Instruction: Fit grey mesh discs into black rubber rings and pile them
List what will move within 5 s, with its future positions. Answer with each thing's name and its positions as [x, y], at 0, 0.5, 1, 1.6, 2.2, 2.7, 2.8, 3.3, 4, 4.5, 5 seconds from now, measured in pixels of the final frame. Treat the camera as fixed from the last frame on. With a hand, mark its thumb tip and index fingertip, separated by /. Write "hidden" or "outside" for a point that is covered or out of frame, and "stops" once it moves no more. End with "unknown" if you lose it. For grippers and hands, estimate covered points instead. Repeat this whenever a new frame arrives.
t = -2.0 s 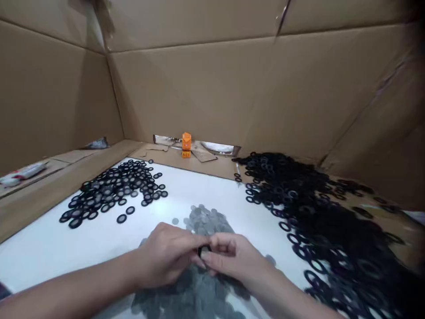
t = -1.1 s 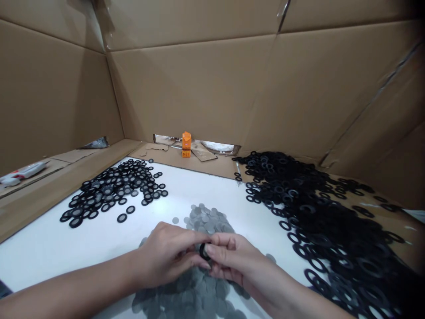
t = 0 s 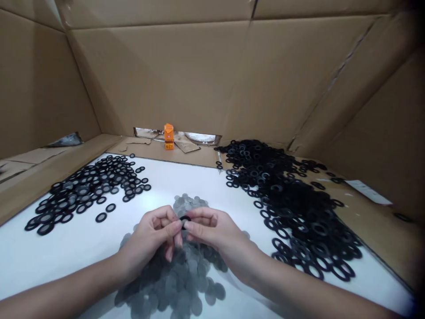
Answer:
black rubber ring: hidden hidden hidden hidden hidden hidden hidden hidden hidden [261, 201] [244, 195]
left hand: [185, 220]/[177, 233] [185, 221]/[180, 232] [181, 218]/[173, 236] [183, 224]/[174, 244] [181, 226]/[168, 246] [178, 228]/[183, 220] [176, 225]/[182, 218] [142, 186]/[146, 177] [173, 227]/[171, 227] [172, 225]/[167, 228] [173, 218]/[175, 226]
right hand: [186, 224]/[185, 217] [185, 223]/[185, 221] [181, 222]/[185, 229] [182, 225]/[185, 230] [181, 227]/[183, 233] [182, 225]/[185, 239] [190, 208]/[184, 229] [238, 230]/[237, 237] [271, 225]/[263, 210] [265, 210]/[264, 204] [243, 200]/[247, 197]

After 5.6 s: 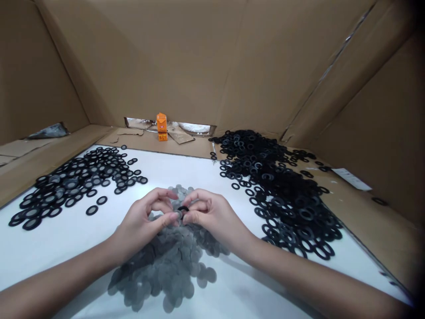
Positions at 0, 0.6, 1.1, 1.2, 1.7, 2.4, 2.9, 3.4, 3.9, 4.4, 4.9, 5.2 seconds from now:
black rubber ring: [183, 212] [179, 220] [178, 214] [178, 214] [176, 218] [178, 217] [184, 222] [177, 216] [178, 213] [180, 217] [180, 219] [179, 220]
left hand: [177, 212]/[175, 199] [180, 220]/[169, 222] [176, 214]/[172, 220] [176, 213]/[172, 219] [176, 215]/[164, 228] [172, 214]/[168, 225] [178, 218]/[175, 228] [173, 214]/[170, 223] [173, 214]/[171, 220] [173, 218]/[170, 224] [172, 220]/[169, 228] [171, 212]/[168, 224]
right hand: [182, 216]/[182, 205] [175, 221]/[182, 218] [176, 212]/[179, 210] [177, 212]/[178, 209] [175, 218]/[178, 224] [175, 216]/[179, 222] [182, 225]/[188, 230] [172, 214]/[176, 221] [178, 211]/[179, 218] [178, 220]/[180, 221] stops

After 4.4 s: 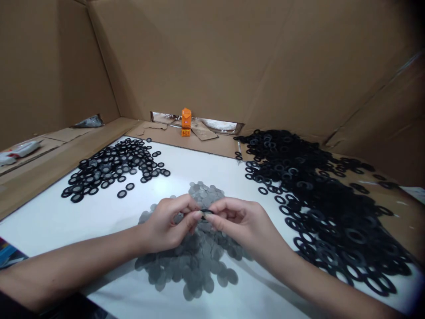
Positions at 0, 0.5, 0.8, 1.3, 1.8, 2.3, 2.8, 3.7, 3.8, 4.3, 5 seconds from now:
left hand: [199, 215]/[196, 220] [198, 217]/[194, 224] [196, 208]/[193, 219] [200, 210]/[192, 225] [200, 208]/[190, 223] [198, 209]/[189, 224] [202, 214]/[194, 226] [196, 205]/[184, 224] [197, 205]/[186, 225] [193, 208]/[189, 222] [199, 219]/[191, 226]
right hand: [205, 218]/[206, 219] [205, 220]/[207, 223] [206, 220]/[206, 221] [204, 214]/[206, 220] [205, 214]/[202, 221] [203, 221]/[205, 225] [205, 223]/[209, 228] [204, 215]/[202, 224] [205, 212]/[201, 226] [203, 214]/[205, 224] [205, 223]/[205, 226]

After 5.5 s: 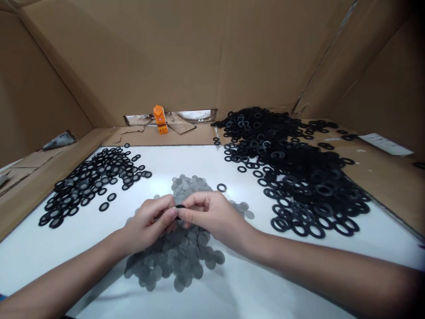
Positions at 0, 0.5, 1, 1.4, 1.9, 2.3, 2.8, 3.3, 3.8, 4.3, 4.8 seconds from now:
black rubber ring: [180, 211] [182, 210] [181, 215] [177, 206] [180, 209] [178, 208] [175, 203] [178, 200] [181, 205] stops
grey mesh disc: hidden [182, 211] [180, 209] [177, 207] [180, 210] [178, 208] [175, 203] [178, 200] [181, 206] stops
left hand: [176, 210]/[166, 224] [177, 206]/[172, 224] [175, 207]/[169, 227] [171, 200]/[166, 218] [175, 206]/[170, 226] [180, 216]/[179, 202] [171, 207]/[178, 199] [172, 194]/[169, 212] [176, 201]/[170, 220] [175, 201]/[172, 216] [172, 203]/[168, 219]
right hand: [177, 211]/[180, 218] [178, 212]/[185, 216] [176, 218]/[182, 220] [179, 205]/[176, 212] [178, 211]/[182, 215] [178, 210]/[182, 215] [178, 204]/[180, 210] [180, 200]/[181, 208] [178, 203]/[179, 211] [176, 203]/[178, 216] [175, 206]/[176, 211]

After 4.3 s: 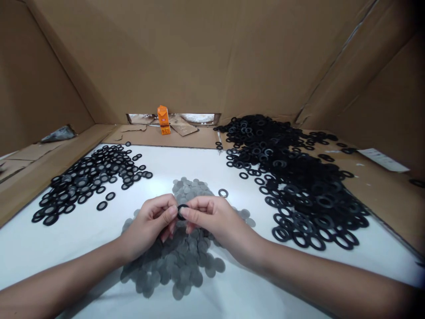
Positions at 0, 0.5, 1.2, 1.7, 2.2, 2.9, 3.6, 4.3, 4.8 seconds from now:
left hand: [178, 205]/[174, 220] [175, 207]/[170, 223] [180, 209]/[172, 220] [174, 206]/[168, 224] [174, 210]/[167, 228] [183, 216]/[176, 189] [182, 223]/[184, 211] [181, 216]/[180, 205] [182, 213]/[176, 206]
right hand: [180, 208]/[181, 221] [179, 211]/[178, 216] [185, 219]/[185, 222] [176, 212]/[178, 216] [176, 215]/[180, 216] [182, 206]/[185, 218] [177, 222]/[187, 224] [177, 213]/[183, 219] [180, 207]/[183, 215]

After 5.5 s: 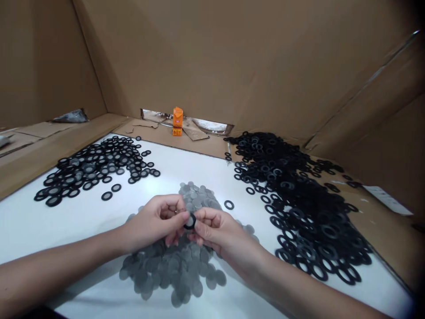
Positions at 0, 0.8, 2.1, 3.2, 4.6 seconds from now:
black rubber ring with mesh: [107, 196] [104, 195] [195, 242] [193, 254] [189, 298]
left hand: [193, 214]/[182, 223] [107, 192]/[110, 181] [185, 234]/[184, 242] [184, 237]/[182, 254] [189, 270]/[172, 257]
right hand: [191, 220]/[192, 227] [192, 212]/[189, 213] [186, 238]/[189, 238] [189, 242]/[194, 265] [191, 285]/[187, 294]

